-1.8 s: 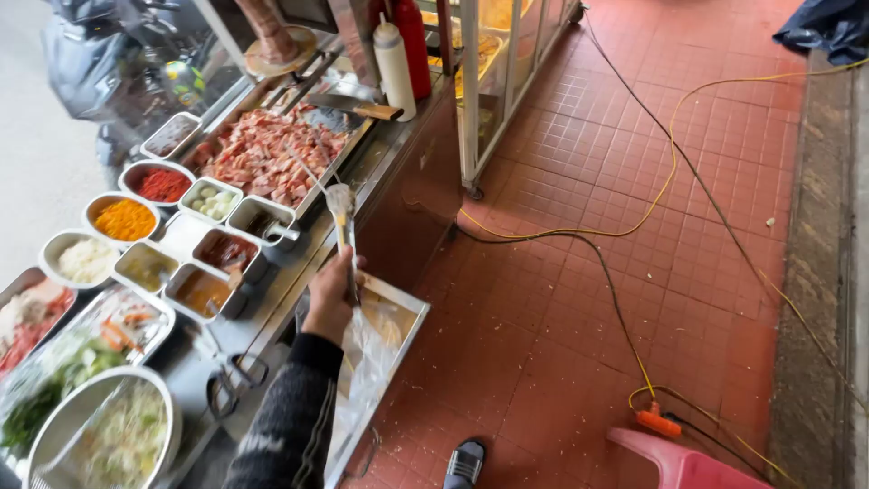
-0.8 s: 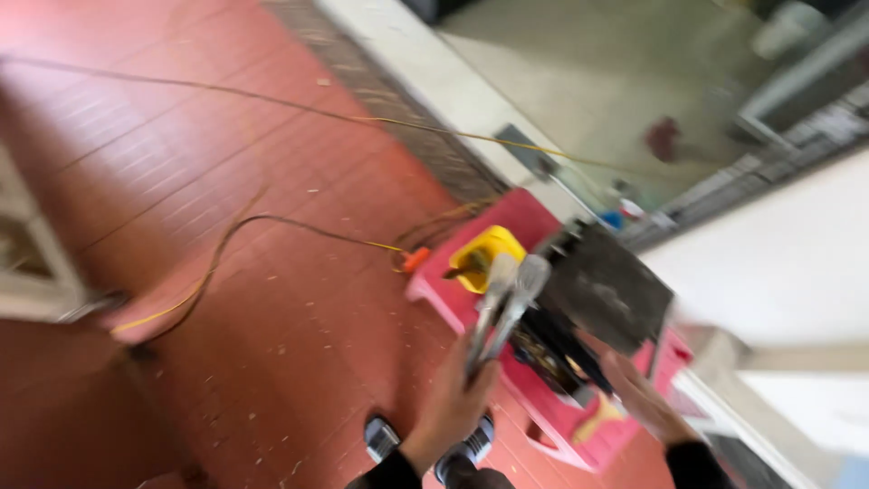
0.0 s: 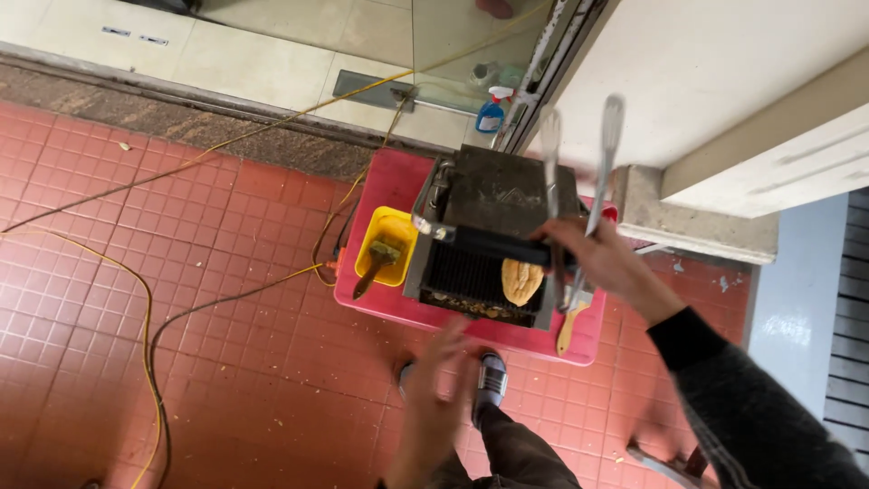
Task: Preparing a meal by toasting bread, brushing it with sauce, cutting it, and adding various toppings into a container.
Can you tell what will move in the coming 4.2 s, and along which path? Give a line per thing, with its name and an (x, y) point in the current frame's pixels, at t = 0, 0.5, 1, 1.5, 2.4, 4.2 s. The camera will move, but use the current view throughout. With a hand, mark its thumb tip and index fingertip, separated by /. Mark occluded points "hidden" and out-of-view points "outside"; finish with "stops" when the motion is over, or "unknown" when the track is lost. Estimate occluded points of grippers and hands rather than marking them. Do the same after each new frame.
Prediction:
metal slotted tongs: (577, 204) (628, 110) (626, 121) (630, 117) (607, 82) (595, 94)
sandwich press lid with black handle: (502, 204) (534, 184) (543, 174) (541, 175) (509, 141) (504, 141)
dark-handled butter brush: (376, 265) (378, 261) (384, 241) (389, 244) (545, 223) (546, 234)
left hand: (467, 357)/(459, 328) (372, 281)/(354, 266) (389, 256)/(388, 243) (392, 255)/(396, 239) (555, 245)/(558, 236) (548, 247)/(557, 237)
right hand: (550, 224)/(533, 243) (629, 117)/(631, 146) (644, 91)/(643, 111) (652, 92)/(645, 108) (636, 39)/(631, 89) (628, 66)/(620, 79)

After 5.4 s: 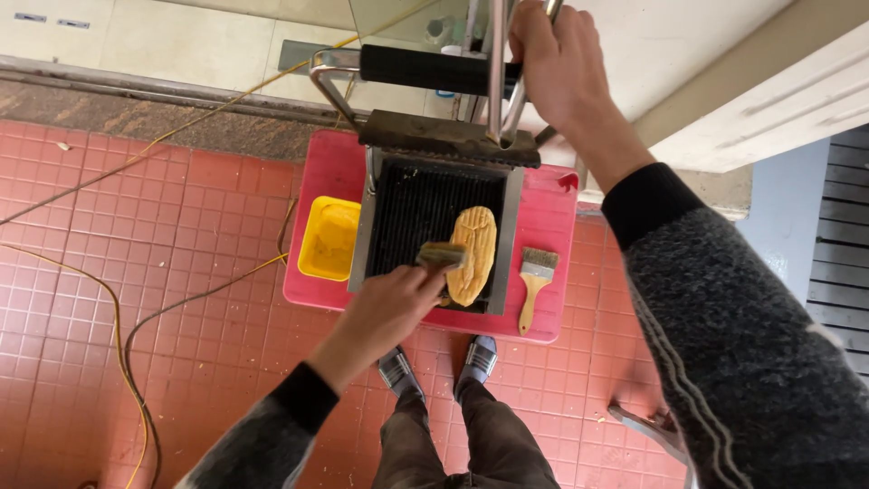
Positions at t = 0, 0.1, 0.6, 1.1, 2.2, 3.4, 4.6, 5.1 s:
metal slotted tongs: (511, 61) (511, 68) (508, 90) (480, 234) (467, 302) (418, 335) outside outside
sandwich press lid with black handle: (448, 115) (447, 122) (438, 141) (428, 215) (430, 230) (429, 160) (392, 246) hidden
dark-handled butter brush: (437, 259) (428, 288) (463, 278) (289, 324) (319, 262) (319, 262) (319, 262) hidden
toasted bread roll: (471, 254) (471, 254) (471, 254) (471, 254) (471, 254) (471, 254) outside outside
left hand: (430, 299)/(441, 276) (430, 326)/(437, 298) (454, 314)/(453, 309) (279, 378)/(277, 342) (430, 380)/(434, 349) (413, 367)/(412, 350) outside outside
right hand: (528, 18)/(533, 64) (527, 15)/(531, 67) (525, 47)/(551, 77) (484, 248)/(465, 254) (474, 321)/(460, 313) (443, 120)/(528, 137) (403, 341)/(420, 314) outside

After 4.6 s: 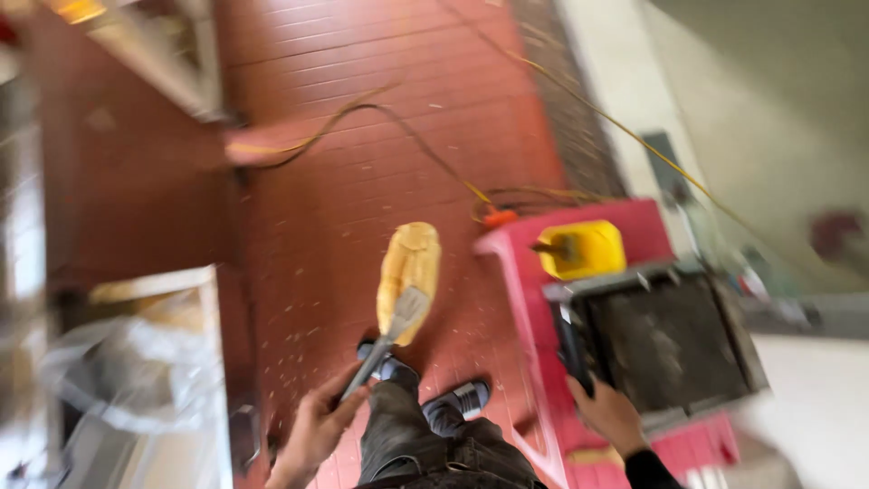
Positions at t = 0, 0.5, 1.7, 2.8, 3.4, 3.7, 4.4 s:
metal slotted tongs: (376, 353) (207, 413) (315, 455) outside (257, 431) (196, 445) (182, 374)
toasted bread roll: (409, 281) (180, 286) outside outside outside outside (178, 484)
white foam clamshell box: hidden (177, 454) (177, 454) outside outside outside (176, 480)
left hand: (366, 391)/(367, 363) (212, 416)/(217, 387) (330, 435)/(328, 454) outside (274, 418)/(274, 410) (200, 430)/(198, 418) outside
right hand: (569, 379)/(582, 383) (421, 340)/(374, 280) (149, 486)/outside (135, 452)/(160, 428) (184, 447)/(227, 429) (197, 453)/(223, 425) (173, 378)/(189, 355)

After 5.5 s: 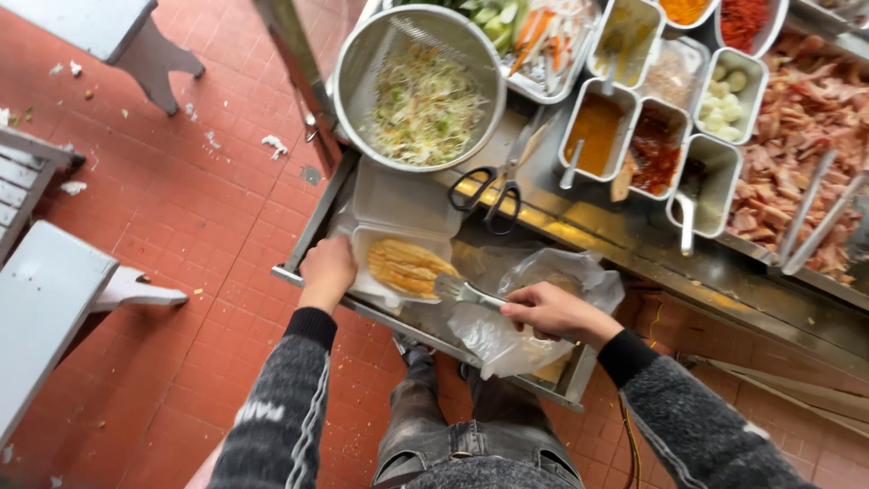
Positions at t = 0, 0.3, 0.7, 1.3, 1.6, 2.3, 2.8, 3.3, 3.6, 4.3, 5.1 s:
metal slotted tongs: (496, 302) (500, 306) (435, 289) (508, 289) (494, 284) (485, 278) (483, 279) (478, 279) (479, 278) (484, 285) (492, 288)
toasted bread roll: (410, 268) (407, 268) (402, 274) (431, 260) (435, 266) (389, 255) (384, 254) (383, 254) (384, 255) (390, 252) (391, 249)
white foam clamshell box: (402, 234) (381, 221) stops
wooden chili sauce brush: (625, 177) (625, 177) (645, 145) (675, 147) (503, 196) (365, 259) (396, 280) (350, 265) (347, 266) (405, 263) (669, 124)
left hand: (345, 254)/(345, 255) (559, 241)/(563, 194) (689, 142)/(663, 129) (699, 149)/(703, 143) (509, 190)/(520, 181) (375, 276)/(380, 264) (390, 287)/(392, 276) (368, 282)/(372, 274) (360, 273)/(360, 267) (418, 268)/(418, 262) (716, 127)/(700, 128)
right hand: (504, 308)/(517, 326) (503, 312)/(503, 317) (498, 318)/(500, 321) (512, 298)/(521, 311) (512, 292)/(525, 305) (493, 284)/(509, 302) (492, 287)/(506, 305) (488, 286)/(502, 305) (487, 284)/(504, 303) (490, 291)/(504, 305) (481, 296)/(490, 312)

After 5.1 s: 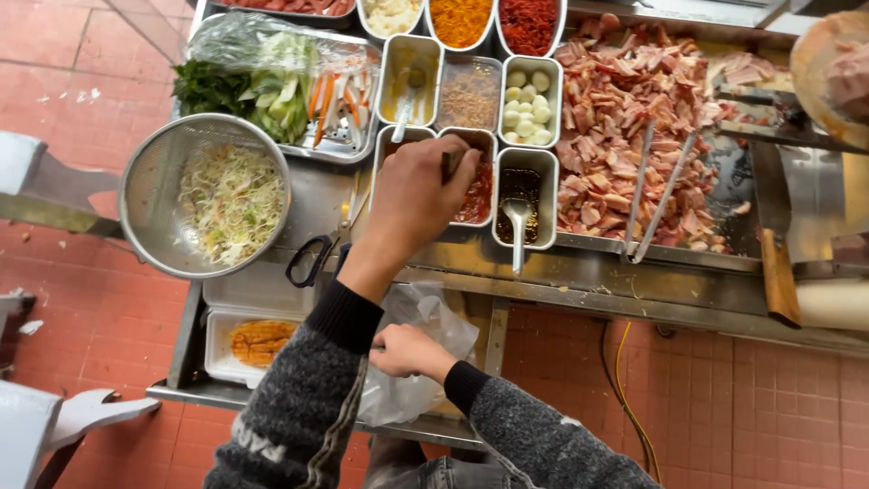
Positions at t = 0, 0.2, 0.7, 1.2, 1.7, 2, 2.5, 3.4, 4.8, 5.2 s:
metal slotted tongs: (379, 349) (384, 348) (364, 348) (343, 353) (346, 355) (344, 356) (341, 350) (331, 349) (351, 344) (347, 348)
toasted bread roll: (265, 342) (271, 346) (272, 352) (251, 352) (247, 354) (254, 352) (243, 353) (223, 359) (261, 331) (245, 328)
wooden chili sauce brush: (452, 163) (446, 183) (143, 409) (206, 361) (245, 366) (210, 354) (233, 401) (235, 380) (250, 383) (199, 371)
left hand: (479, 162)/(474, 162) (464, 172)/(465, 170) (142, 398)/(156, 386) (220, 368)/(223, 365) (249, 380)/(253, 373) (231, 365)/(232, 358) (235, 404)/(245, 398) (216, 381)/(237, 373) (234, 381)/(253, 377) (178, 367)/(207, 356)
right hand: (375, 358)/(389, 370) (380, 356)/(391, 370) (371, 354)/(382, 359) (355, 361)/(377, 373) (356, 363)/(369, 374) (354, 363)/(367, 358) (343, 359)/(359, 343) (348, 360)/(341, 338) (352, 353)/(362, 358) (354, 356)/(366, 370)

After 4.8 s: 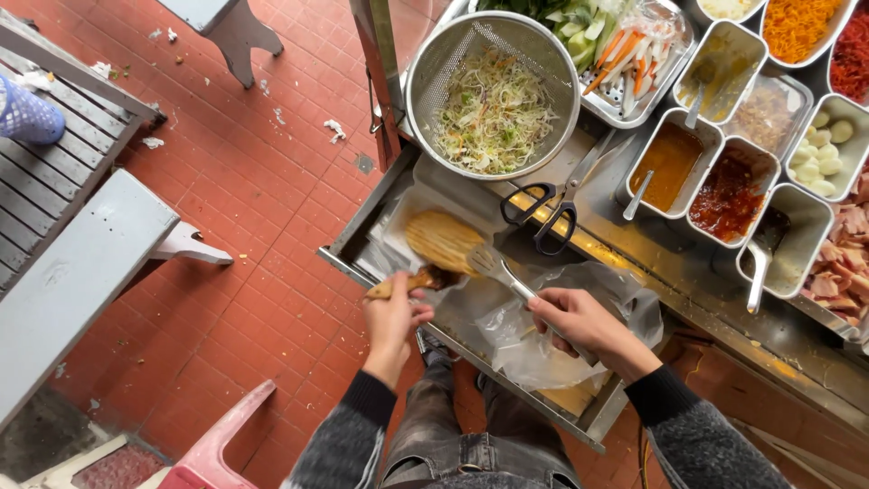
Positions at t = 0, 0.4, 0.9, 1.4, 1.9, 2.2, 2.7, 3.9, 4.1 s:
metal slotted tongs: (527, 295) (531, 297) (539, 315) (534, 306) (528, 296) (526, 300) (523, 302) (524, 297) (529, 297)
toasted bread roll: (445, 242) (448, 233) (459, 245) (470, 247) (457, 252) (445, 251) (439, 249) (434, 241) (445, 245)
wooden chili sauce brush: (410, 283) (489, 255) (754, 187) (763, 175) (411, 248) (405, 230) (404, 239) (445, 266) (424, 247)
left hand: (402, 274)/(410, 278) (481, 242)/(494, 244) (774, 192)/(752, 195) (792, 173)/(782, 178) (413, 235)/(418, 239) (415, 223)/(413, 227) (414, 249)/(418, 243) (449, 286)/(451, 277) (427, 263)/(429, 256)
right hand: (530, 303)/(527, 312) (537, 307)/(540, 325) (529, 318)/(535, 334) (539, 313)/(545, 330) (540, 306)/(539, 322) (534, 308)/(540, 330) (537, 312)/(539, 330) (532, 304)/(535, 326) (534, 304)/(544, 328)

